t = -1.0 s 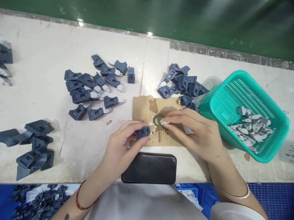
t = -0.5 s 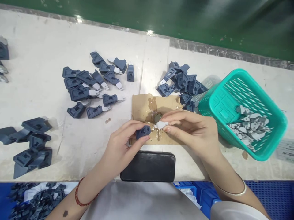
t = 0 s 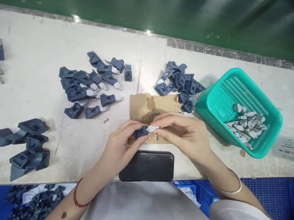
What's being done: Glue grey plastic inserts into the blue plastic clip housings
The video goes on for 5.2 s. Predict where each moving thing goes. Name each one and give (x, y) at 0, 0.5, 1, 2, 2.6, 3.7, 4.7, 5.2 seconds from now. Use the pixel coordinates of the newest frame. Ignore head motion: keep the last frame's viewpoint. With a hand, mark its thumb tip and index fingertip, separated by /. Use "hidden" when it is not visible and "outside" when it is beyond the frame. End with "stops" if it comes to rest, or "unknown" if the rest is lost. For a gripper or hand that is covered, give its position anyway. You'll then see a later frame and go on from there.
blue clip housing: (141, 132) (141, 133) (141, 137) (181, 95) hidden hidden hidden hidden
grey plastic insert: (152, 128) (151, 129) (153, 135) (193, 97) hidden hidden hidden hidden
blue clip housing with grey insert: (94, 111) (94, 111) (94, 111) (94, 111) (104, 114) hidden (93, 113) (93, 113)
blue clip housing with grey insert: (166, 75) (166, 75) (166, 75) (166, 75) (166, 75) (154, 66) hidden hidden
grey plastic insert: hidden hidden hidden hidden hidden hidden (268, 95) (220, 107)
left hand: (145, 136)/(148, 130) (144, 136)/(147, 130) (146, 140)/(149, 136) (126, 143)/(132, 130) (111, 119)/(114, 104) (151, 69)/(149, 71) (62, 90)/(45, 68) unknown
right hand: (154, 131)/(153, 130) (153, 131)/(150, 130) (155, 137)/(156, 141) (194, 102)/(194, 102) (212, 106)/(206, 105) (235, 114)/(226, 108) (269, 93)/(267, 83) (217, 109)/(219, 97)

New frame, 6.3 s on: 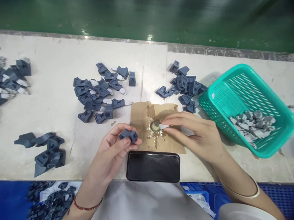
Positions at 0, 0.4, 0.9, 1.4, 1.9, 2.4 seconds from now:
blue clip housing: (129, 136) (138, 132) (144, 136) (144, 135) (145, 135) (146, 141)
grey plastic insert: (163, 126) (160, 128) (166, 125) (156, 132) (154, 132) (157, 139)
left hand: (134, 136)/(130, 129) (144, 136)/(144, 129) (147, 141)/(147, 135) (148, 139)/(148, 134) (149, 140)/(148, 135) (149, 145)/(149, 142)
right hand: (167, 129)/(160, 128) (164, 131)/(156, 129) (167, 127)/(166, 127) (157, 134)/(159, 133) (155, 133)/(155, 134) (157, 139)/(160, 138)

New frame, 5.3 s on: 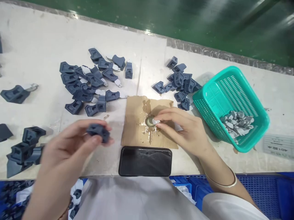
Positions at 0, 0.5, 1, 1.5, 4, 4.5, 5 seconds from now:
blue clip housing: (98, 132) (133, 132) (136, 136) (136, 135) (47, 106) stops
grey plastic insert: (156, 122) (162, 120) (157, 130) (146, 133) (60, 100) stops
blue clip housing: hidden hidden hidden hidden (7, 132) (53, 126) (81, 122)
left hand: (99, 132)/(98, 127) (134, 132)/(136, 128) (135, 132)/(146, 128) (137, 132)/(141, 132) unknown
right hand: (158, 125)/(154, 124) (162, 123)/(163, 120) (159, 134)/(162, 129) (151, 134)/(152, 133) unknown

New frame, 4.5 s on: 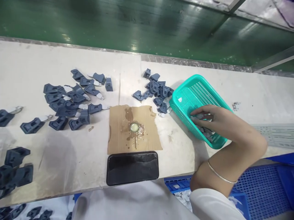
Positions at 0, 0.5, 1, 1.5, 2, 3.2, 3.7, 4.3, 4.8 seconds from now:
blue clip housing: (43, 145) (73, 138) (122, 142) (127, 143) (131, 142) hidden hidden hidden hidden
grey plastic insert: hidden (196, 108) (167, 119) (132, 128) (137, 126) (135, 131) (134, 130) (136, 133) (131, 137)
blue clip housing: hidden hidden hidden hidden hidden (21, 158) (76, 149) (116, 143) (121, 144)
right hand: (192, 119)/(191, 117) (194, 110)/(191, 105) (170, 117)/(170, 116) (135, 128)/(133, 131) (136, 121)/(138, 126) (137, 126)/(140, 131) (136, 125)/(140, 129) (138, 129)/(138, 133) (132, 134)/(132, 137)

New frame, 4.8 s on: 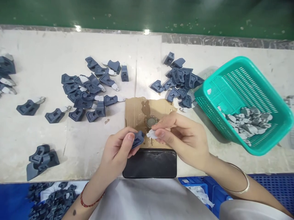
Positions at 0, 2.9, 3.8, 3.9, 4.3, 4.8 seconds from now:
grey plastic insert: (152, 134) (89, 109) stops
blue clip housing: (137, 139) (77, 115) stops
blue clip housing: hidden (25, 164) (33, 156) (35, 156) (50, 159) (122, 141)
grey plastic insert: hidden (176, 119) (156, 121) (155, 120) (156, 122) (151, 126)
right hand: (153, 132)/(153, 134) (182, 117)/(178, 113) (165, 118)/(164, 117) (165, 118)/(164, 117) (162, 123)/(159, 121) (156, 128)/(150, 128)

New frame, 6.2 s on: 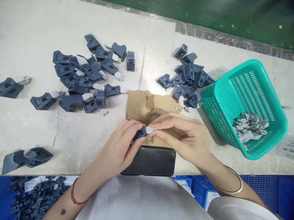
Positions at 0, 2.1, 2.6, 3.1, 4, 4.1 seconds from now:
blue clip housing: (140, 133) outside stops
grey plastic insert: (150, 130) (0, 102) stops
blue clip housing: (39, 156) (39, 156) (51, 157) (64, 157) (121, 146) (121, 136)
grey plastic insert: hidden (257, 107) (184, 117) (187, 107) (167, 121) (165, 123)
right hand: (152, 132)/(150, 133) (249, 106)/(259, 99) (185, 119)/(178, 112) (193, 107)/(189, 107) (167, 118)/(165, 118) (165, 121)/(163, 122)

